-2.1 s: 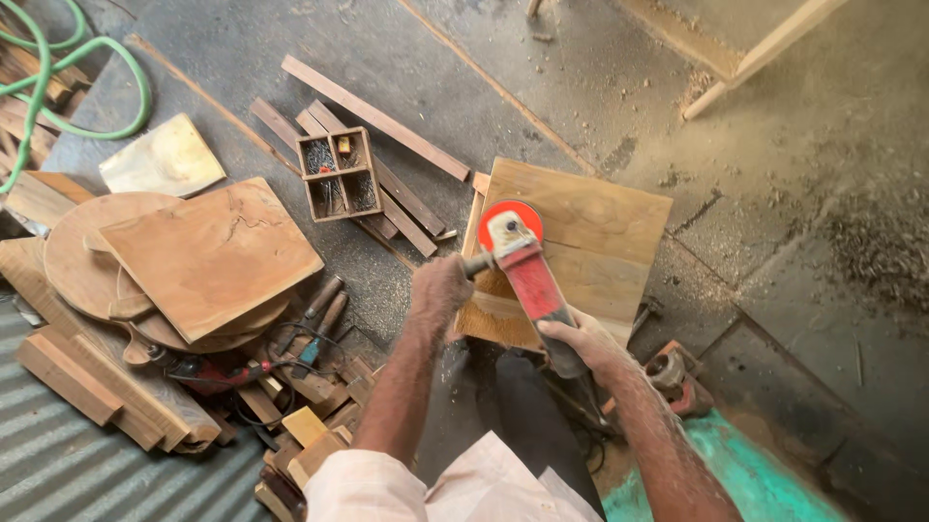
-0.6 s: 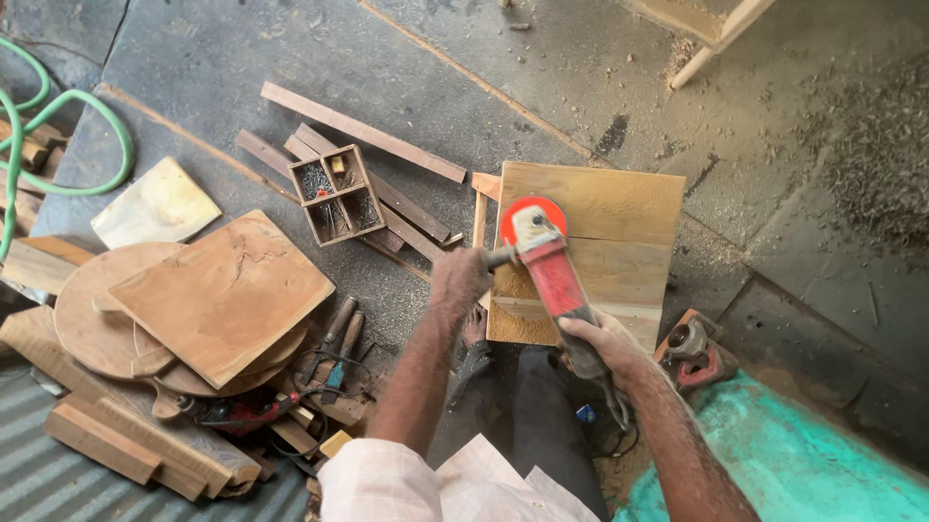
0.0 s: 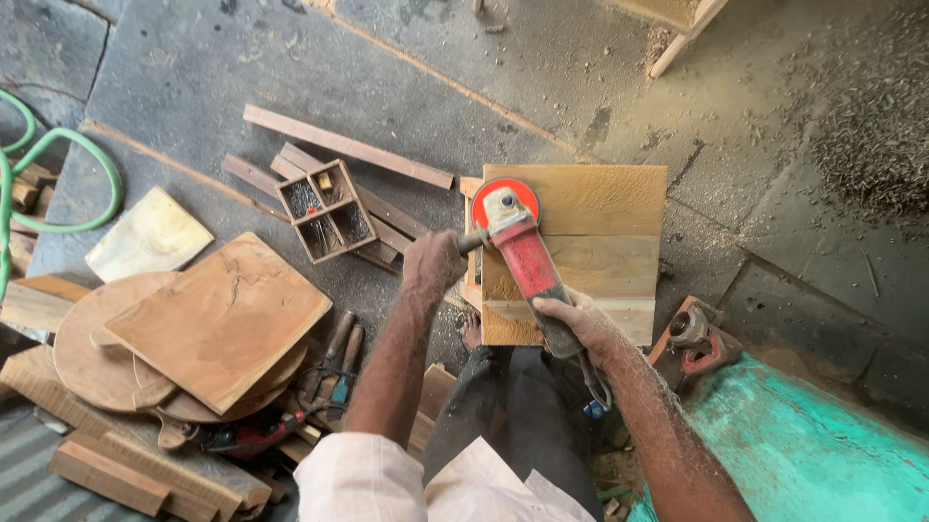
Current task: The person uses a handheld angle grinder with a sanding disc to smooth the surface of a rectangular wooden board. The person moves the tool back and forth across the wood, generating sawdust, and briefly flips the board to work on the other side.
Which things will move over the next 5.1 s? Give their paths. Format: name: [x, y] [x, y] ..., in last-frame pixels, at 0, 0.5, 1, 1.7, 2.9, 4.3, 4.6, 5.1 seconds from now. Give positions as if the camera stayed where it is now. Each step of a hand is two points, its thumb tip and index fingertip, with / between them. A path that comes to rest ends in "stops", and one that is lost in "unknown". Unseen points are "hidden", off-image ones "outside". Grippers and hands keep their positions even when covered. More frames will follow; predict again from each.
red angle grinder with orange sanding disc: [527, 258] [528, 237] [645, 262] [652, 236] [601, 260] [586, 290] [533, 296] [549, 291]
left hand: [463, 250]/[455, 256] [465, 230]/[455, 235] [569, 248]/[565, 249] [583, 236]/[576, 236] [533, 267]/[526, 268] [520, 284]/[512, 291] [476, 288]/[467, 290] [490, 283]/[483, 282]
right hand: [541, 305]/[538, 304] [544, 280]/[539, 281] [657, 304]/[649, 304] [676, 282]/[665, 279] [619, 312]/[608, 310] [597, 341]/[593, 338] [550, 343]/[548, 340] [569, 338]/[567, 338]

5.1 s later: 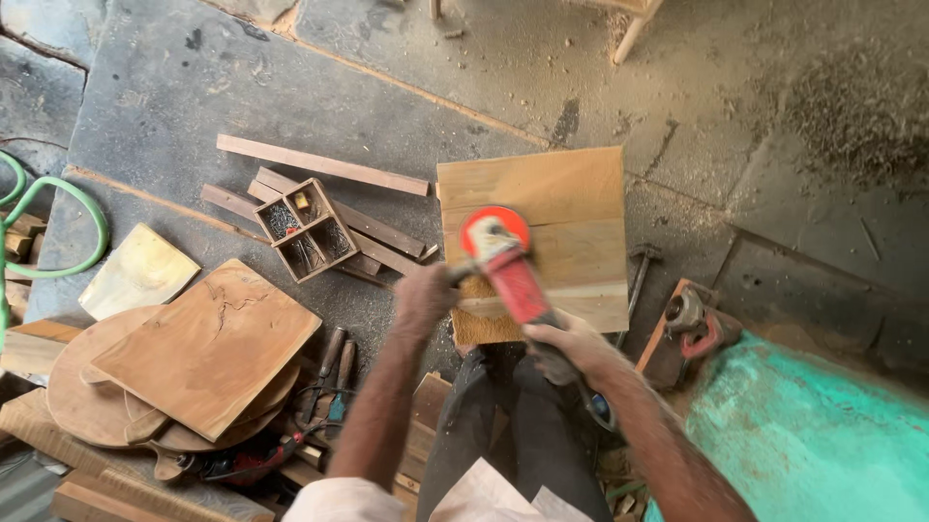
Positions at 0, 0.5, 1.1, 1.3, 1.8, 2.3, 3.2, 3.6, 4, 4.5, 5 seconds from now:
red angle grinder with orange sanding disc: [515, 284] [543, 289] [620, 277] [557, 284] [635, 279] [517, 298] [489, 301] [522, 298] [557, 295] [512, 293] [650, 278]
left hand: [459, 282]/[452, 283] [480, 282]/[477, 287] [542, 275]/[532, 280] [491, 284]/[482, 288] [556, 273]/[549, 277] [454, 292]/[447, 291] [433, 287]/[427, 291] [460, 284]/[451, 294] [494, 283]/[495, 286] [456, 295]/[444, 301] [569, 268]/[591, 263]
right hand: [534, 329]/[535, 330] [557, 334]/[559, 339] [637, 318]/[630, 321] [581, 325]/[574, 322] [657, 318]/[646, 321] [533, 336]/[531, 336] [504, 346]/[505, 346] [530, 343]/[529, 348] [575, 335]/[573, 341] [539, 331]/[539, 335] [670, 317]/[656, 323]

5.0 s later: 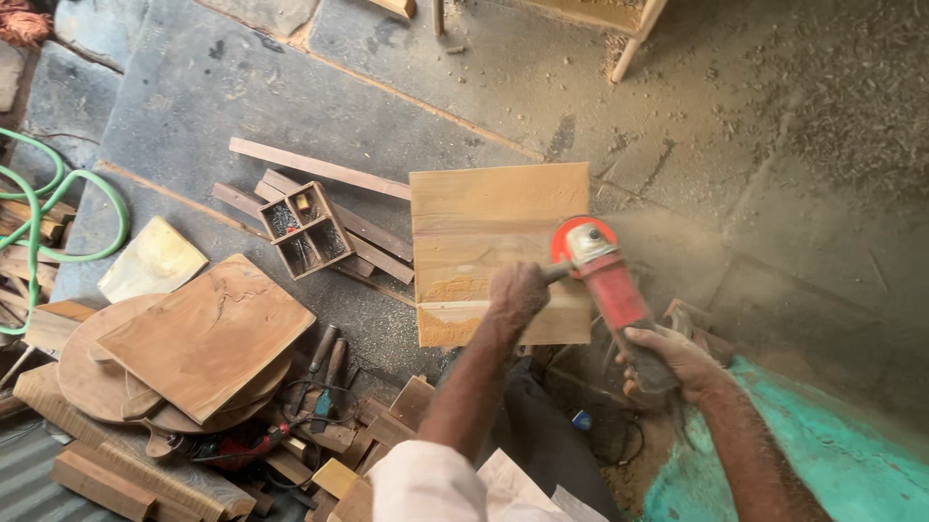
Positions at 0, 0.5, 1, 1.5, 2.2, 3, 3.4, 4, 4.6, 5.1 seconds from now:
red angle grinder with orange sanding disc: [613, 291] [457, 302] [449, 280] [451, 272] [545, 307] [508, 309] [555, 313] [456, 251] [570, 249] [509, 249]
left hand: [538, 278]/[561, 274] [405, 299]/[397, 303] [399, 265]/[385, 278] [402, 260]/[408, 262] [487, 285]/[475, 294] [455, 290]/[438, 300] [492, 277]/[491, 285] [405, 230]/[396, 231] [510, 246]/[508, 250] [449, 252]/[451, 249]
right hand: [624, 330]/[616, 337] [470, 345]/[471, 346] [456, 322]/[459, 328] [455, 308]/[459, 311] [556, 346]/[552, 353] [518, 347]/[518, 351] [553, 357]/[548, 367] [472, 286]/[474, 287] [585, 289]/[583, 290] [509, 284]/[516, 290]

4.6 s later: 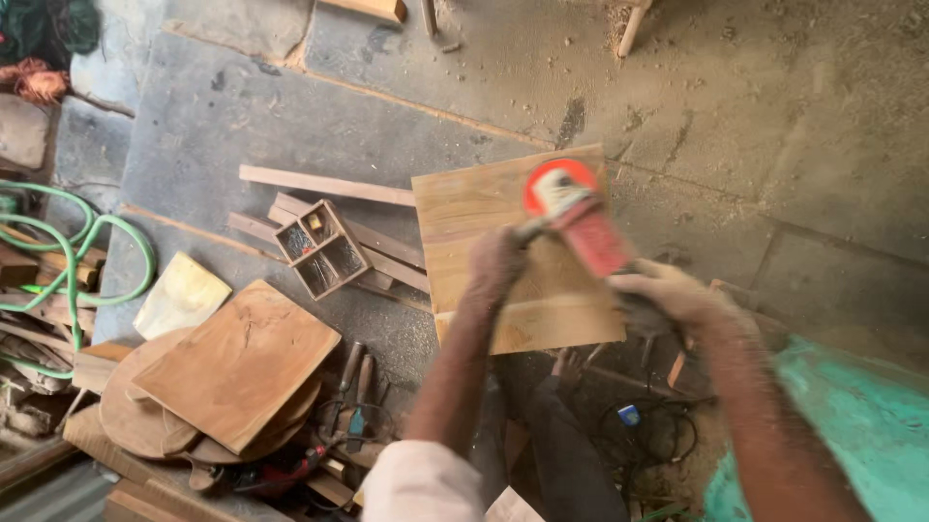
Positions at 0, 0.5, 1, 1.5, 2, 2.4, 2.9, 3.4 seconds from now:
red angle grinder with orange sanding disc: [592, 238] [526, 244] [497, 253] [491, 263] [495, 255] [466, 261] [477, 249] [637, 233]
left hand: [527, 241]/[526, 245] [463, 254]/[465, 251] [443, 255]/[439, 258] [437, 258]/[427, 263] [438, 259]/[432, 261] [416, 272]/[407, 271] [425, 258]/[420, 260] [557, 232]/[567, 227]
right hand: [613, 280]/[612, 281] [528, 283]/[537, 287] [497, 289]/[504, 288] [490, 296]/[497, 293] [496, 295]/[504, 294] [478, 301]/[489, 295] [489, 291]/[495, 292] [652, 276]/[645, 277]

